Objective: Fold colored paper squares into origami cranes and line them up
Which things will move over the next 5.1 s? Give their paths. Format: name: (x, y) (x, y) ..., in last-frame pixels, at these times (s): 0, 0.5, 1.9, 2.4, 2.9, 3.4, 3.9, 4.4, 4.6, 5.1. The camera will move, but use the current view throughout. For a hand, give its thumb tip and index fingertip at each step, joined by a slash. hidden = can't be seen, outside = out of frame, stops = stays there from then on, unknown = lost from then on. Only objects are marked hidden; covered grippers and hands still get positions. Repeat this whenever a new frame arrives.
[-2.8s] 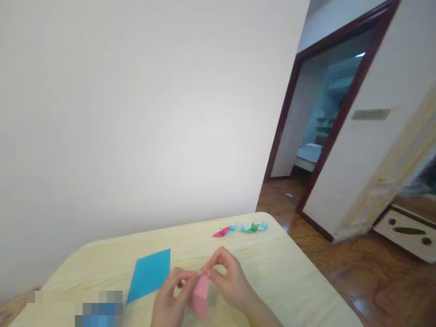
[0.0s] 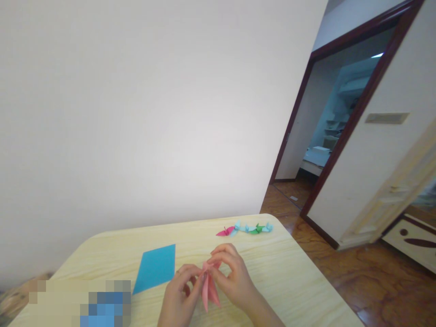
light pink folded origami paper: (209, 284) (209, 287) (217, 282) (211, 269) (209, 266) (208, 270) (205, 267) (204, 266) (205, 267) (208, 272)
left hand: (208, 276)/(208, 276) (210, 278)/(212, 275) (207, 280)/(214, 275) (206, 279)/(209, 270) (204, 279)/(209, 266) (206, 281)/(209, 273) (205, 278)/(206, 270) (204, 278)/(206, 270) (203, 277)/(206, 271) (205, 277)/(206, 280)
right hand: (210, 268)/(208, 266) (212, 267)/(210, 269) (217, 254)/(216, 261) (217, 261)/(217, 265) (208, 277)/(208, 278) (209, 275)/(214, 270) (208, 273)/(211, 271) (206, 277)/(209, 277) (206, 278)/(209, 275) (215, 263)/(212, 268)

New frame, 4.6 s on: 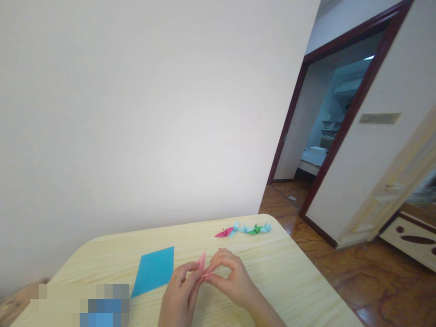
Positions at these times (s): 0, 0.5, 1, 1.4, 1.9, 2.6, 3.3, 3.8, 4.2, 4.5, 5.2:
light pink folded origami paper: (204, 268) (206, 273) (199, 264) (204, 265) (204, 271) (204, 275) (201, 271) (201, 271) (205, 276) (209, 282) (203, 264)
left hand: (201, 279)/(205, 273) (204, 279)/(205, 282) (193, 267)/(191, 264) (201, 273)/(200, 270) (203, 275)/(202, 272) (204, 274)/(203, 278) (200, 272)/(201, 269) (200, 272)/(198, 265) (205, 275)/(205, 275) (209, 277)/(209, 288) (200, 268)/(203, 270)
right hand: (204, 279)/(207, 276) (213, 264)/(210, 269) (210, 305)/(204, 266) (206, 268)/(204, 269) (206, 270)/(212, 269) (204, 269)/(209, 268) (202, 270)/(201, 272) (202, 269)/(200, 271) (202, 271)/(204, 271) (206, 264)/(209, 269) (207, 264)/(207, 268)

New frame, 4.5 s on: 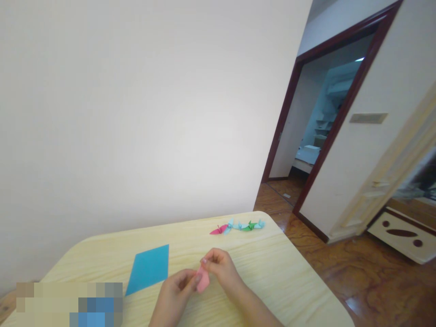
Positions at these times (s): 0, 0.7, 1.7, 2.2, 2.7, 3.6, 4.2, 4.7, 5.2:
light pink folded origami paper: (202, 278) (197, 260) (199, 267) (198, 270) (199, 271) (195, 268) (195, 267) (195, 272) (194, 282)
left hand: (202, 273)/(203, 284) (194, 265)/(197, 267) (194, 275)/(198, 273) (192, 275)/(196, 273) (194, 277)/(197, 275) (196, 272)/(194, 259) (194, 270)/(195, 268) (196, 276)/(198, 272) (198, 276)/(200, 285)
right hand: (199, 260)/(203, 265) (200, 261)/(201, 265) (199, 275)/(195, 265) (199, 278)/(204, 275) (201, 279)/(207, 277) (198, 270)/(201, 272) (198, 273)/(196, 269) (198, 276)/(195, 276) (198, 278)/(197, 268)

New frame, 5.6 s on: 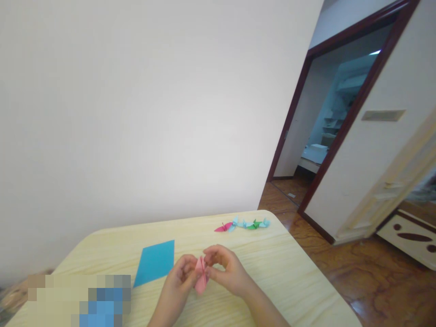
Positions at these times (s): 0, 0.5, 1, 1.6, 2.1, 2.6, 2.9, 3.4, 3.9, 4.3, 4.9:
light pink folded origami paper: (201, 275) (200, 274) (203, 264) (201, 265) (199, 274) (202, 273) (202, 270) (202, 270) (203, 277) (203, 280) (199, 273)
left hand: (204, 267)/(200, 268) (202, 265)/(198, 262) (204, 269)/(203, 260) (202, 264)/(200, 264) (198, 261)/(199, 263) (201, 274)/(201, 272) (200, 274)/(200, 273) (197, 275)/(200, 266) (200, 283)/(205, 285) (195, 295)/(207, 280) (199, 277)/(200, 281)
right hand: (204, 272)/(205, 256) (200, 269)/(206, 253) (204, 263)/(205, 252) (203, 261)/(206, 259) (200, 268)/(200, 262) (205, 267)/(205, 268) (209, 277)/(207, 268) (208, 277)/(210, 268) (208, 279)/(206, 280) (209, 289)/(203, 287) (206, 279)/(201, 280)

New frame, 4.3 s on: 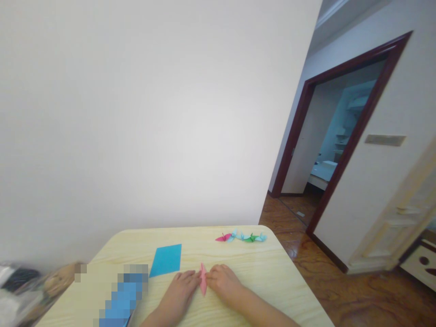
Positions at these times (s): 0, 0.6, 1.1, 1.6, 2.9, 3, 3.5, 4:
left hand: (196, 290)/(206, 279) (200, 275)/(200, 280) (199, 280)/(204, 280) (201, 284)/(202, 286) (198, 273)/(201, 277) (200, 273)/(203, 277) (200, 286)/(208, 268) (191, 292)/(205, 270)
right hand: (208, 288)/(203, 286) (205, 278)/(201, 278) (204, 274)/(201, 273) (204, 281)/(201, 281) (207, 269)/(206, 272) (207, 269)/(206, 272) (210, 270)/(209, 272) (206, 287)/(213, 273)

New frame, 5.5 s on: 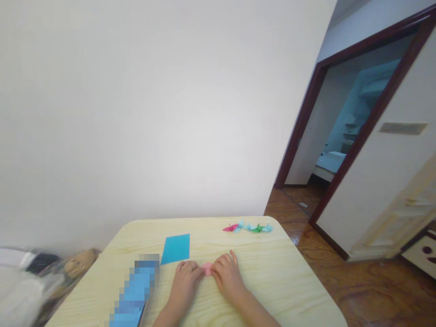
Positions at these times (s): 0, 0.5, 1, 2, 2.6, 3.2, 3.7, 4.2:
light pink folded origami paper: (208, 269) (207, 268) (208, 267) (202, 280) (177, 286) (188, 283) (207, 278) (209, 276)
left hand: (203, 273)/(207, 275) (203, 271)/(205, 272) (202, 269)/(202, 271) (191, 289)/(203, 282) (173, 311)/(176, 286) (179, 303)/(189, 281) (210, 276)/(215, 278) (208, 277)/(211, 280)
right hand: (214, 271)/(210, 273) (212, 269)/(212, 273) (212, 268)/(213, 266) (217, 253)/(204, 244) (171, 281)/(151, 270) (192, 260)/(178, 262) (220, 268)/(212, 270) (212, 282)/(210, 282)

